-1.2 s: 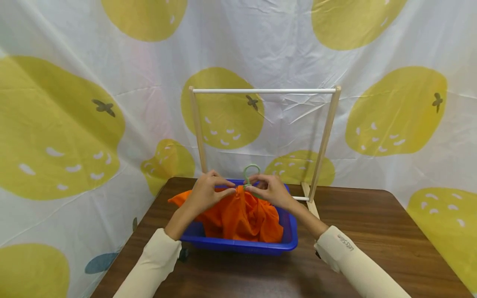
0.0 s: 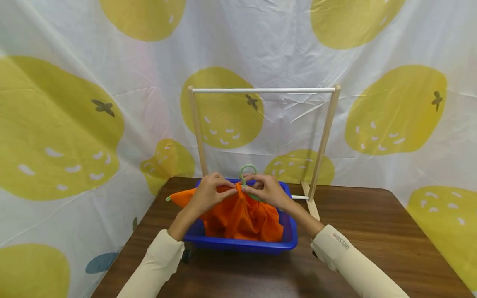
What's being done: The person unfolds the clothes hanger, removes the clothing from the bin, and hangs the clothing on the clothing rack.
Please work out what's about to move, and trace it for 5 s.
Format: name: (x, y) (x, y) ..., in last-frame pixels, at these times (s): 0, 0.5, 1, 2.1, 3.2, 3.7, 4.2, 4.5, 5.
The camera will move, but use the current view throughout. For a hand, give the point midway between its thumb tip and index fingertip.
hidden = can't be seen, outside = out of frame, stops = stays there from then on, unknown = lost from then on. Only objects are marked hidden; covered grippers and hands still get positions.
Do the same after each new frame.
green folding clothes hanger: (244, 183) (249, 182) (245, 183) (239, 187) (232, 186) (229, 185) (225, 184) (222, 183) (216, 183)
left hand: (239, 189) (230, 186) (234, 192) (241, 188) (235, 187) (233, 187) (228, 185) (224, 184) (220, 183)
right hand: (245, 184) (249, 184) (245, 185) (244, 186) (252, 190) (260, 209) (262, 209) (266, 204) (279, 196)

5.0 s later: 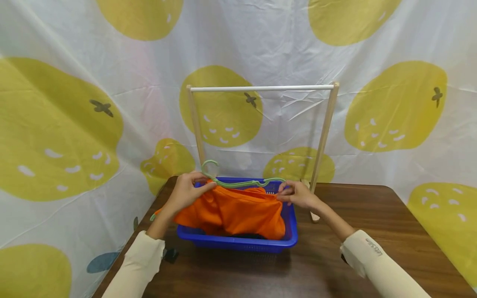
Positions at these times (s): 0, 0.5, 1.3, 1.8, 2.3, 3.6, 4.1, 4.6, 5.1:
green folding clothes hanger: (215, 181) (213, 185) (212, 187) (201, 187) (206, 181) (205, 183) (205, 190) (208, 189) (220, 186)
left hand: (219, 182) (219, 186) (218, 190) (206, 188) (211, 182) (210, 183) (211, 189) (217, 193) (226, 188)
right hand: (279, 194) (289, 187) (290, 184) (299, 181) (257, 200) (262, 198) (278, 187) (281, 182) (266, 180)

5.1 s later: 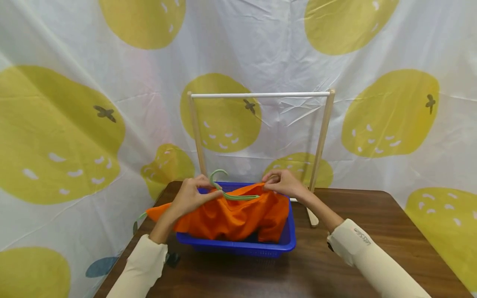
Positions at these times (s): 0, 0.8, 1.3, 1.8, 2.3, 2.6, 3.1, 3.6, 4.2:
orange T-shirt: (227, 217) (227, 213) (229, 214) (232, 213) (235, 213) (234, 212) (235, 213) (234, 207) (236, 207)
green folding clothes hanger: (219, 190) (218, 184) (222, 184) (229, 182) (236, 184) (238, 182) (236, 184) (243, 172) (246, 172)
left hand: (225, 191) (224, 184) (228, 185) (235, 185) (228, 184) (222, 192) (230, 186) (216, 189) (222, 183)
right hand: (264, 184) (264, 176) (258, 187) (245, 189) (253, 190) (254, 188) (251, 189) (259, 181) (262, 180)

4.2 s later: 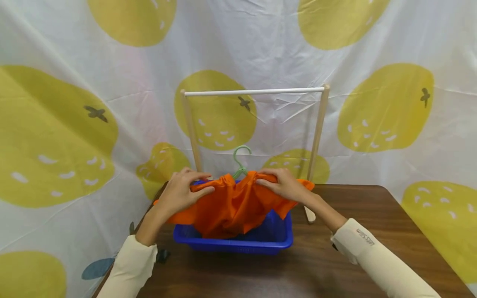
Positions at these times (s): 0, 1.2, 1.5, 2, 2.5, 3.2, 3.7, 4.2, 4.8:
orange T-shirt: (233, 205) (235, 195) (235, 181) (235, 170) (238, 173) stops
green folding clothes hanger: (241, 170) (245, 153) (240, 128) (243, 107) (251, 113) stops
left hand: (218, 182) (216, 168) (214, 149) (219, 127) (227, 130) (197, 143) (187, 177) (192, 202) (194, 207)
right hand: (258, 177) (267, 159) (275, 160) (279, 177) (278, 187) (271, 196) (256, 207) (246, 214) (233, 215)

